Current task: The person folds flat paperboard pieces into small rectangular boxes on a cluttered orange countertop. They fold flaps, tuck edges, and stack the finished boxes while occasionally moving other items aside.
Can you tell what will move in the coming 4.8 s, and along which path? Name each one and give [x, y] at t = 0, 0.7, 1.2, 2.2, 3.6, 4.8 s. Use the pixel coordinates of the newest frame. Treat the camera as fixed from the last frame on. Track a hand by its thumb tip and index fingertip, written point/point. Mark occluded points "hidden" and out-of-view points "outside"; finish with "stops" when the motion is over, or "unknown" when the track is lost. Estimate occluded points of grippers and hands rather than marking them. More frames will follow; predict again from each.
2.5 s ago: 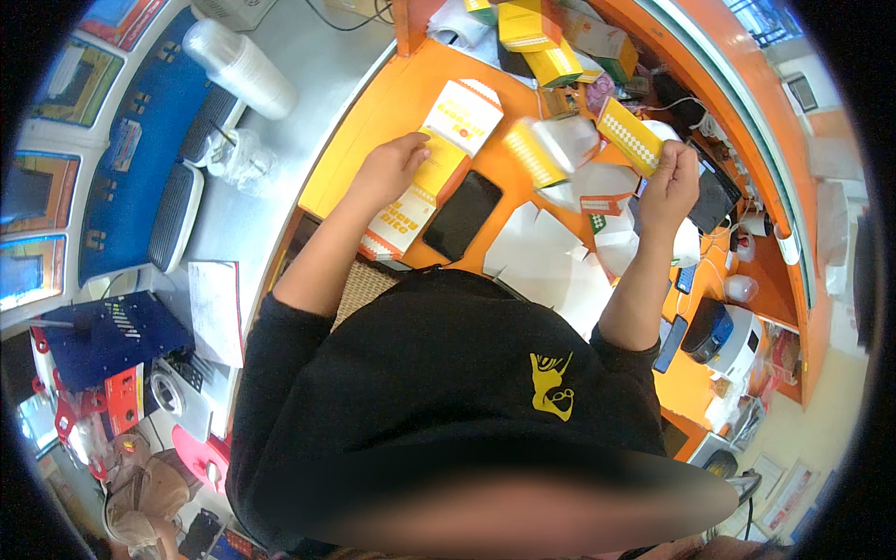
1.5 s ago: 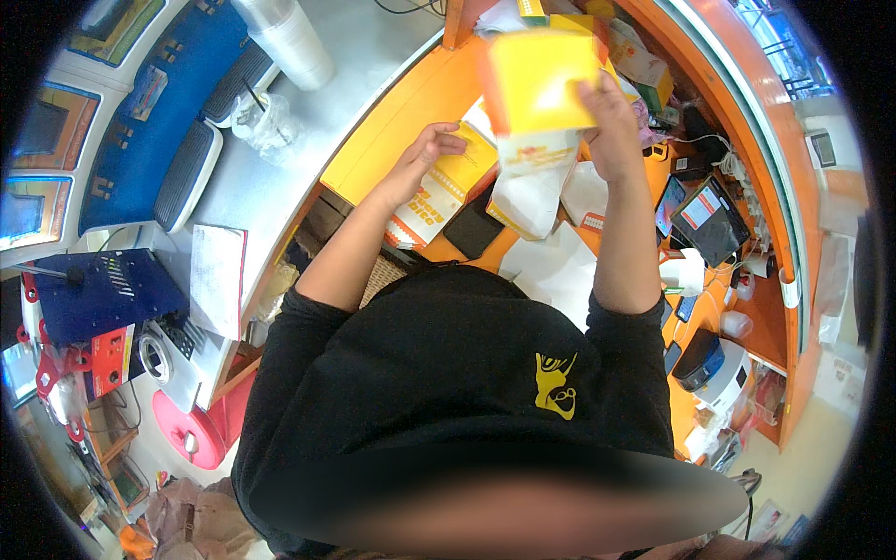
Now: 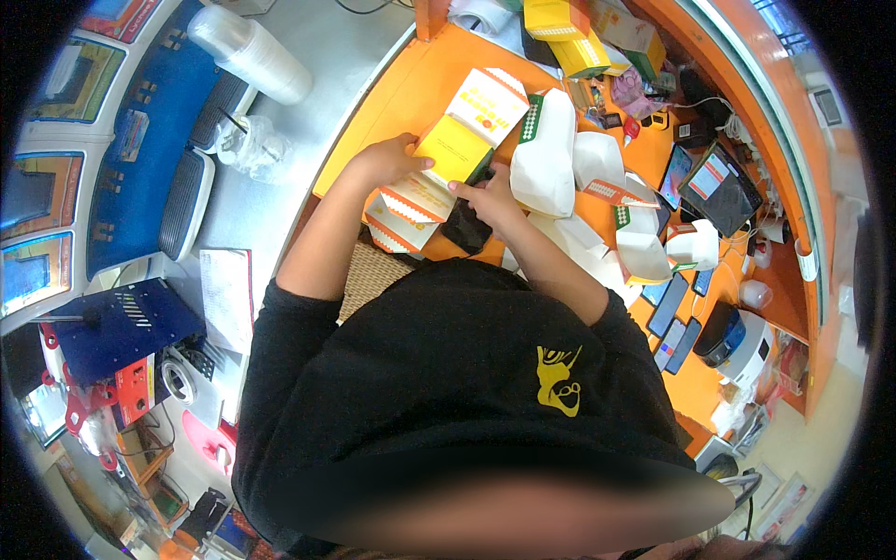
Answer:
yellow and white paperboard food box: [543, 157] [561, 116] [422, 165] [446, 165] [441, 171] [441, 171]
handwritten ledger notebook: hidden hidden hidden hidden [480, 34] [503, 48]
curled white paper sheets: [483, 17] [483, 17] [483, 17] [480, 5] outside outside
left hand: [430, 167]/[408, 142] [434, 191]/[446, 153] [407, 142]/[407, 118] [448, 168]/[417, 123] [463, 37]/[439, 33] [477, 38]/[476, 39]
right hand: [446, 180]/[486, 154] [580, 166]/[602, 125] [450, 192]/[451, 179] [468, 33]/[466, 35] [512, 28]/[505, 23] [525, 29]/[516, 18]

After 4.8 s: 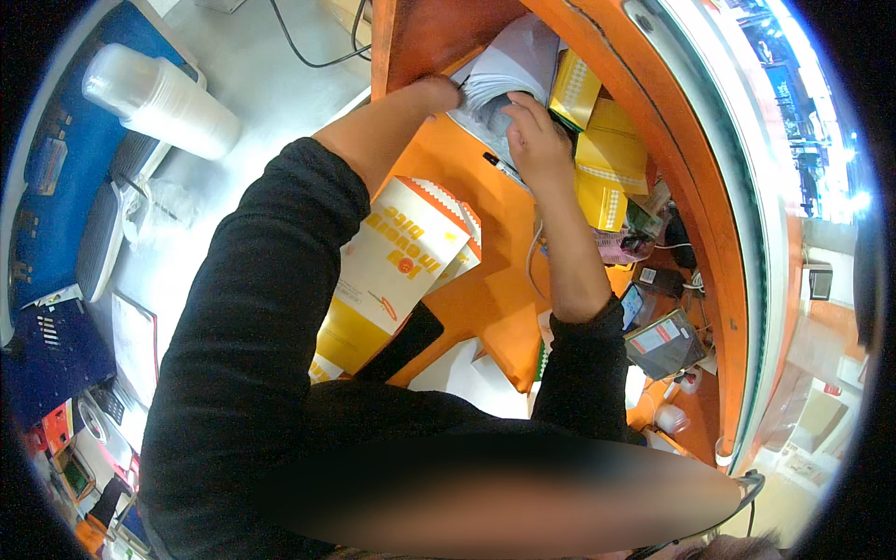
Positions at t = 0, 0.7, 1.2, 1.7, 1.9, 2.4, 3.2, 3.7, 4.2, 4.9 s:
yellow and white paperboard food box: [356, 325] [356, 325] [356, 325] [356, 325] [356, 325] [356, 325] [356, 325] [369, 293] [359, 300] [336, 295]
handwritten ledger notebook: [479, 133] [494, 125] [559, 293] outside outside [610, 538] outside stops
curled white paper sheets: [510, 73] [504, 57] [473, 91] stops
left hand: [454, 105]/[453, 103] [466, 72]/[468, 77] [384, 44]/[417, 52] outside/[512, 482] outside outside [347, 423]/[335, 320] [370, 333]/[331, 235] [345, 338]/[340, 249] [329, 332]/[328, 246]
right hand: [514, 126]/[508, 109] [499, 114]/[492, 98] [535, 177]/[468, 185] [542, 459]/[567, 417] [558, 500]/[575, 482] [570, 527]/[569, 524] [571, 407]/[579, 377] [422, 235]/[431, 223] [414, 265]/[433, 251] [635, 233]/[638, 218]

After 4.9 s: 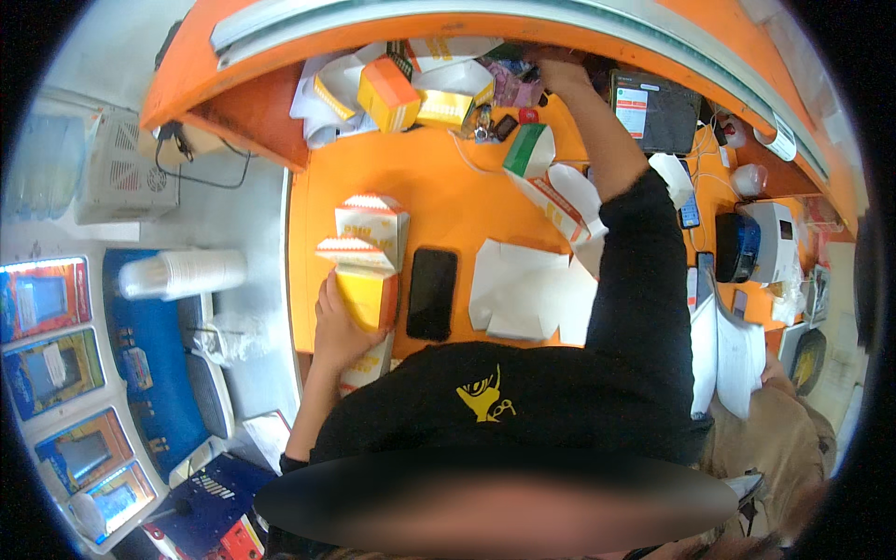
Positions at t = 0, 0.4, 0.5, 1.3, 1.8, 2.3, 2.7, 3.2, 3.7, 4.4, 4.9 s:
yellow and white paperboard food box: [365, 297] [363, 298] [361, 297] [353, 269] [365, 275] [376, 275] [376, 266] [358, 236] [363, 231] [335, 346] [335, 346]
yellow and white paperboard food box: [550, 186] [550, 186] [550, 186] [550, 186] [550, 186] [550, 186] [550, 186] [550, 186] [550, 186] [463, 277] [320, 285]
left hand: [383, 326]/[332, 270] [384, 331]/[330, 275] [383, 330]/[329, 274] [366, 306]/[321, 252] [382, 304]/[328, 251] [396, 309]/[335, 253] [396, 295]/[362, 241] [385, 265]/[353, 212] [377, 241]/[353, 198] [427, 356]/[413, 314] [325, 285]/[317, 246]
right hand: [537, 68]/[529, 56] [529, 59]/[525, 47] [532, 56]/[529, 43] [752, 277]/[761, 262] [686, 226]/[674, 205] [377, 206]/[390, 183] [359, 241]/[362, 202] [352, 220]/[360, 199] [467, 199]/[475, 174] [468, 269]/[450, 231] [303, 317]/[256, 302]

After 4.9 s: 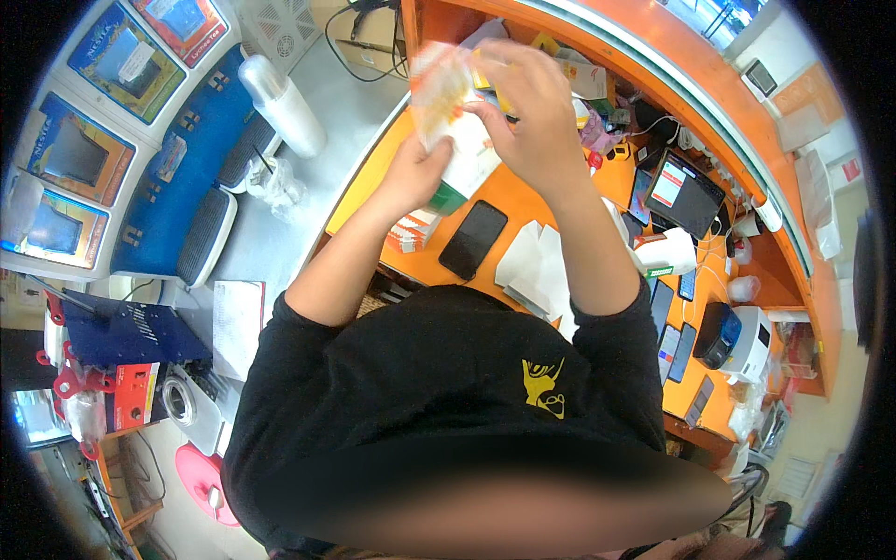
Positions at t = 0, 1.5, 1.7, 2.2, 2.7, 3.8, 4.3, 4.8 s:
yellow and white paperboard food box: [455, 133] [452, 85] [445, 97] [440, 157] [427, 185] [433, 202] [439, 194] hidden
yellow and white paperboard food box: [616, 251] [616, 251] [616, 251] [616, 251] [616, 251] [616, 251] [608, 233] [434, 182]
left hand: [451, 141]/[457, 118] [409, 112]/[420, 106] [407, 115]/[419, 117] [403, 183]/[402, 153] [380, 222]/[414, 216] [438, 236]/[450, 191] [434, 200]/[439, 172] [399, 150]/[413, 159]
right hand: [473, 112]/[476, 72] [450, 158]/[475, 103] [445, 144]/[475, 91] [441, 193]/[444, 154] [420, 207]/[422, 166] [422, 159]/[416, 157] [603, 273]/[603, 264] [478, 188]/[463, 185]

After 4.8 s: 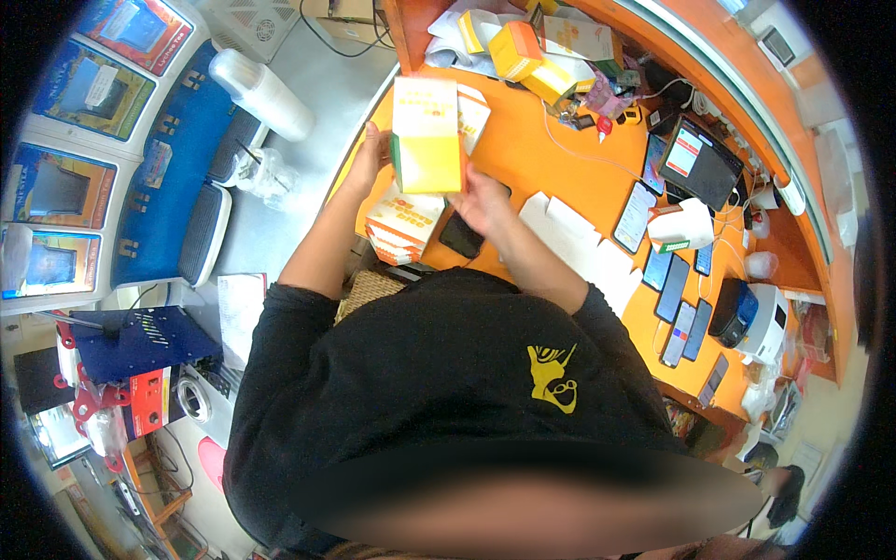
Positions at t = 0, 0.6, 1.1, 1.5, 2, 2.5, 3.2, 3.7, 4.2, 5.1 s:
yellow and white paperboard food box: [428, 158] [424, 173] [430, 177] [433, 169] [431, 170] [437, 172] hidden hidden hidden hidden
yellow and white paperboard food box: [680, 225] [680, 225] [680, 225] [680, 225] [680, 225] [683, 230] [411, 158] [400, 181] [426, 182] [429, 186]
left hand: [389, 126]/[407, 133] [427, 129]/[422, 132] [454, 162]/[430, 117] [427, 141]/[427, 123] [416, 135]/[425, 124] [427, 147]/[429, 136] [362, 150]/[357, 127] [355, 210]/[348, 193] [381, 222]/[383, 222] [412, 207]/[392, 172]
right hand: [477, 161]/[461, 158] [451, 145]/[460, 142] [458, 153]/[470, 154] [407, 171]/[428, 134] [435, 172]/[447, 134] [672, 248]/[681, 239] [397, 123]/[386, 100] [449, 178]/[398, 134] [469, 188]/[401, 178] [411, 155]/[414, 154]

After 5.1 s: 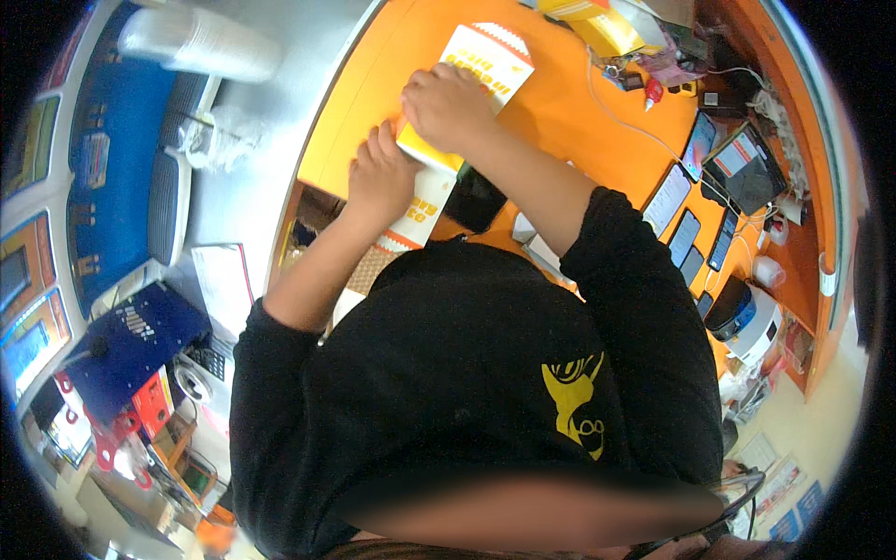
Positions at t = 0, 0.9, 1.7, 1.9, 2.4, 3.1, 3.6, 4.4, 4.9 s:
yellow and white paperboard food box: [433, 144] [434, 143] [425, 143] [437, 136] [447, 125] hidden hidden hidden hidden
yellow and white paperboard food box: outside outside outside outside outside [444, 131] [442, 127] [437, 131] [430, 123]
left hand: [409, 165]/[384, 122] [417, 166]/[410, 100] [406, 167]/[379, 130] [415, 176]/[410, 122] [428, 156]/[419, 117] [441, 102]/[415, 73] [442, 89]/[403, 82] [416, 79]/[412, 59] [398, 90]/[377, 62]
right hand: [409, 102]/[414, 96] [406, 104]/[405, 82] [425, 170]/[411, 92] [430, 159]/[417, 87] outside [485, 99]/[504, 81] [483, 95]/[489, 95] [474, 76]/[503, 63] [408, 110]/[418, 81]

